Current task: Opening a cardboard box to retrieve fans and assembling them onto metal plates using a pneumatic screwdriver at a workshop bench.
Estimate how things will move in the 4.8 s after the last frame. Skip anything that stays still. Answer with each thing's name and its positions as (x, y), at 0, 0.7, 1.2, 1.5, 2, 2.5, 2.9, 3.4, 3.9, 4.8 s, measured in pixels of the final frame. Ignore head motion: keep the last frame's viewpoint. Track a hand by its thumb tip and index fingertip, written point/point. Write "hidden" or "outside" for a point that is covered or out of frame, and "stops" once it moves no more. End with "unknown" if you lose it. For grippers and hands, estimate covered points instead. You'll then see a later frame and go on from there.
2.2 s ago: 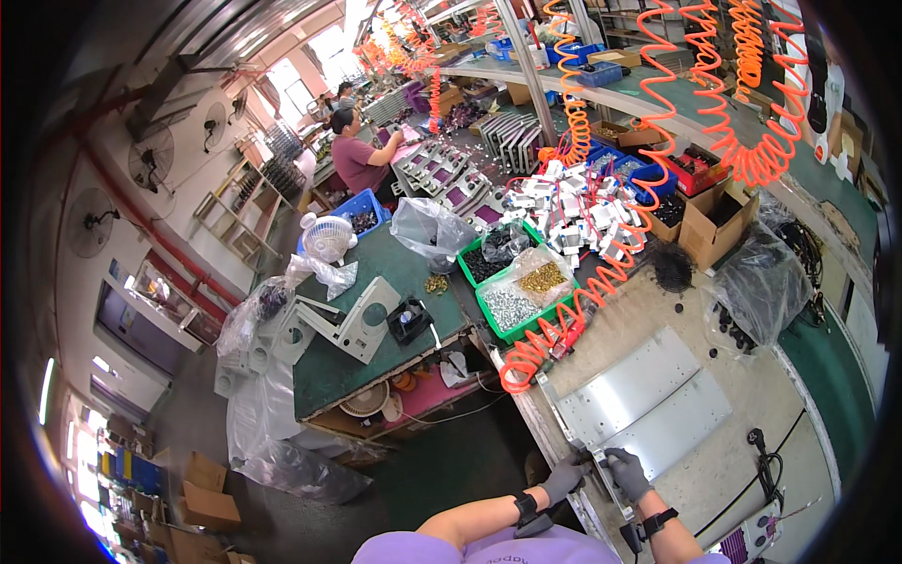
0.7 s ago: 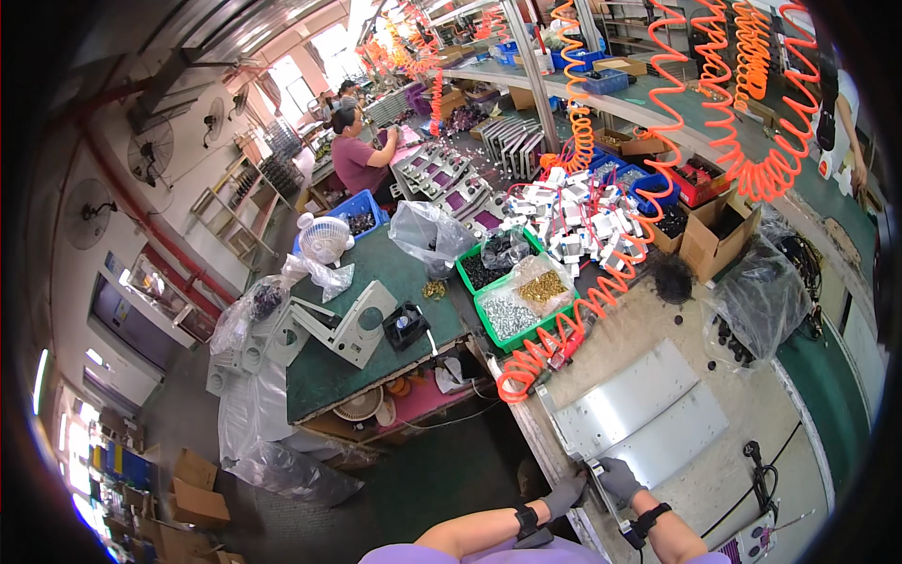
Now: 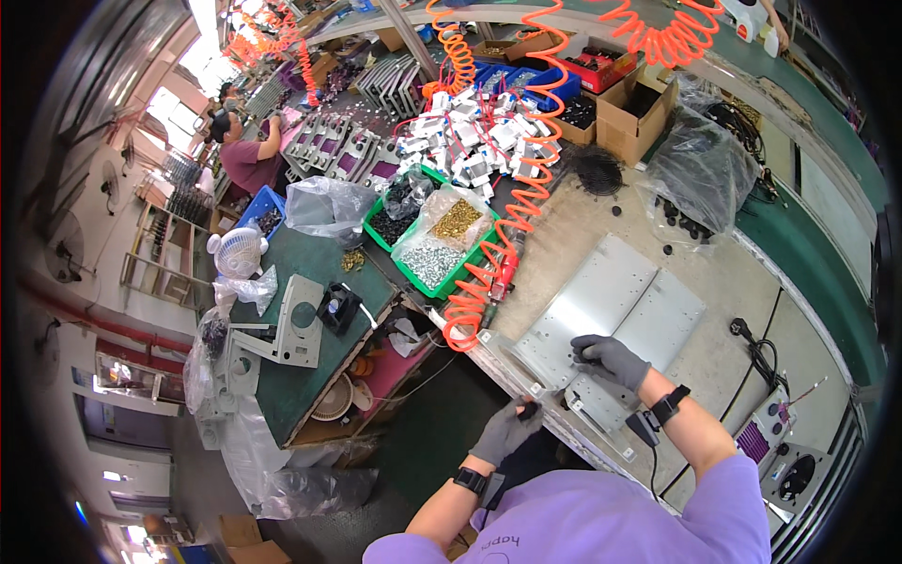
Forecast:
black rubber foot: (527, 410) (503, 367) hidden hidden hidden hidden hidden hidden hidden hidden
left hand: (520, 403)/(534, 397) (505, 363)/(508, 362) (511, 361)/(515, 362) (515, 359)/(518, 361) (517, 362)/(518, 362) (517, 358)/(520, 359) (516, 356)/(520, 360) (520, 353)/(522, 351) (520, 350)/(522, 348) (516, 359)/(522, 361)
right hand: (583, 349)/(573, 346) (532, 348)/(529, 341) (530, 354)/(528, 349) (532, 352)/(525, 347) (526, 344)/(519, 337) (533, 350)/(525, 340) (531, 350)/(525, 345) (528, 347)/(539, 357) (533, 336)/(533, 342) (531, 351)/(522, 340)

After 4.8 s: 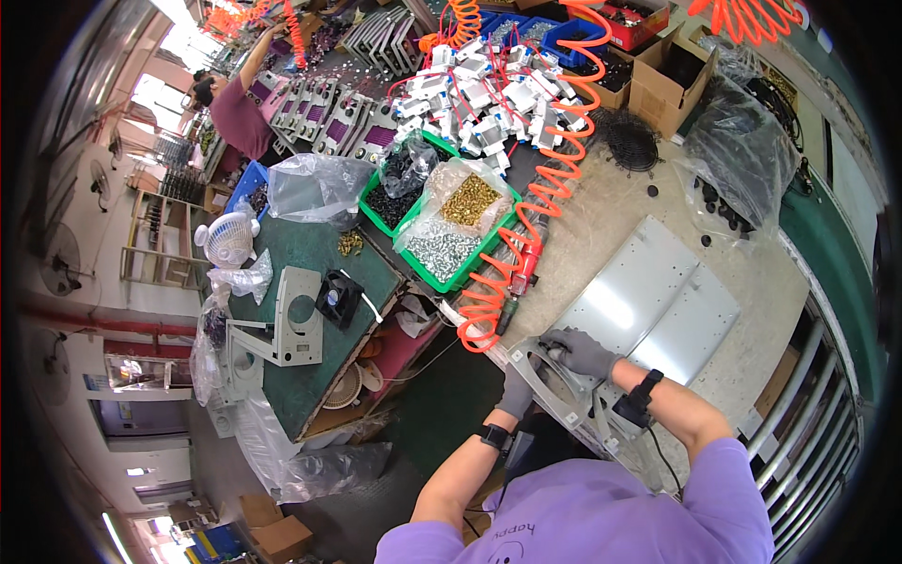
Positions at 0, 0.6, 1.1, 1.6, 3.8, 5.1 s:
large beige board: hidden hidden hidden outside outside (783, 455)
bent metal plate with fan cutout: (613, 300) (613, 295) (617, 298) (628, 313) stops
left hand: (538, 357)/(543, 357) (539, 358)/(543, 359) (539, 348)/(545, 346) (531, 339)/(533, 343) outside (695, 526)/(692, 522)
right hand: (556, 352)/(545, 338) (549, 351)/(544, 343) (571, 355)/(570, 345) outside/(629, 554) outside outside

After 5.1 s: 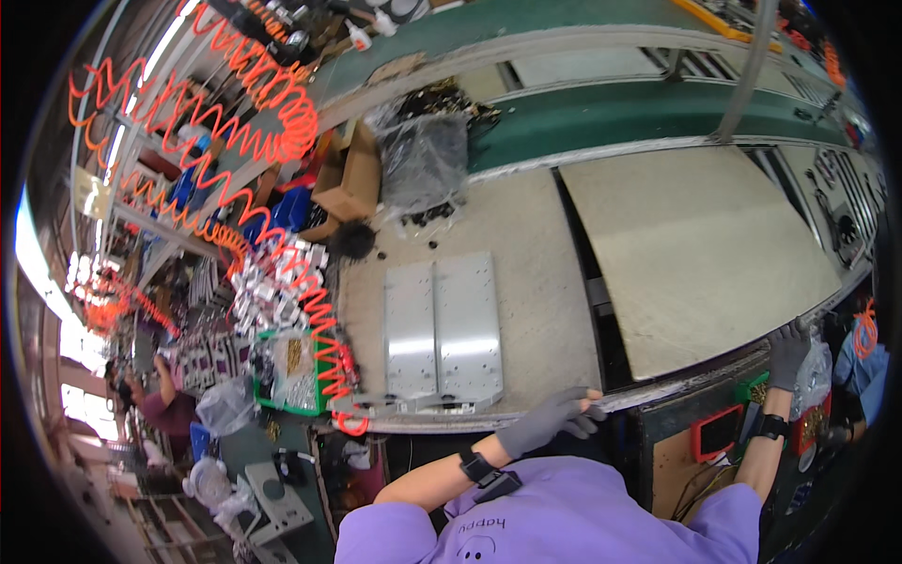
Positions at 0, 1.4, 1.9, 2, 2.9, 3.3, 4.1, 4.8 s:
large beige board: (693, 257) (664, 245) stops
small white glue bottle: hidden (718, 461) (735, 450) (706, 408) (467, 379) (450, 380) stops
left hand: (584, 398)/(598, 396) (389, 446)/(393, 445) unknown
right hand: (800, 324)/(793, 321) (701, 468)/(712, 469) (724, 448)/(732, 444) (695, 416)/(702, 406) (491, 382)/(480, 371) (475, 380)/(463, 375) stops

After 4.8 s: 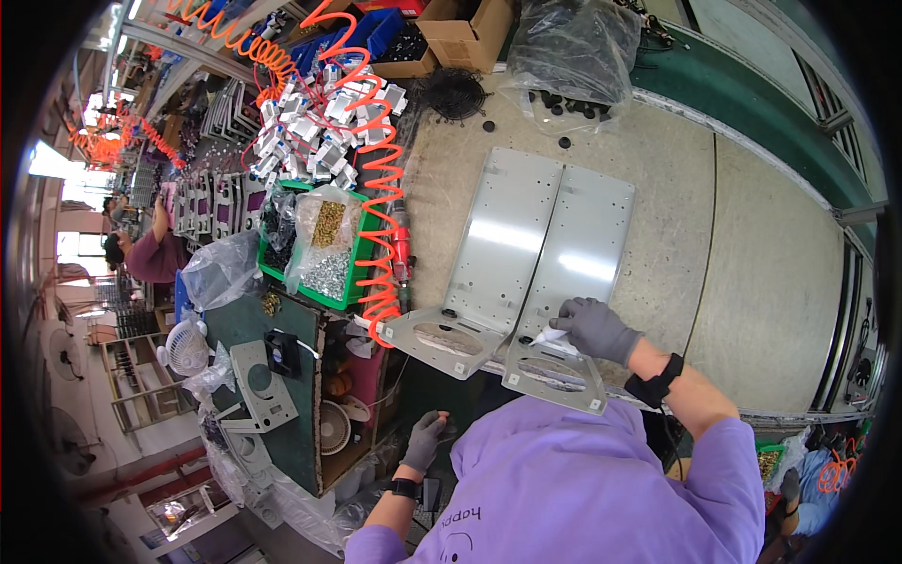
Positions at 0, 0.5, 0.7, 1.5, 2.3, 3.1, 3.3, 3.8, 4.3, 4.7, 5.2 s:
small white glue bottle: (551, 333) (500, 306) (472, 303) (462, 307) (548, 320) (553, 335) (547, 334) (642, 323) (742, 462) (721, 505) (710, 495)
left hand: (443, 421)/(448, 415) (442, 418)/(447, 414) (441, 421)/(446, 416) (442, 414)/(448, 411) (486, 452)/(491, 439) (493, 436)/(502, 421) (474, 413)/(478, 400) (482, 407)/(485, 394) (483, 364)/(488, 361) (482, 356)/(484, 353) (504, 347)/(504, 344)
right hand: (569, 333)/(554, 326) (519, 313)/(504, 300) (493, 308)/(481, 298) (487, 308)/(478, 302) (566, 328)/(553, 314) (570, 336)/(557, 327) (566, 337)/(553, 327) (634, 337)/(635, 317) (726, 452)/(731, 453) (707, 492)/(709, 496) (690, 484)/(699, 491)

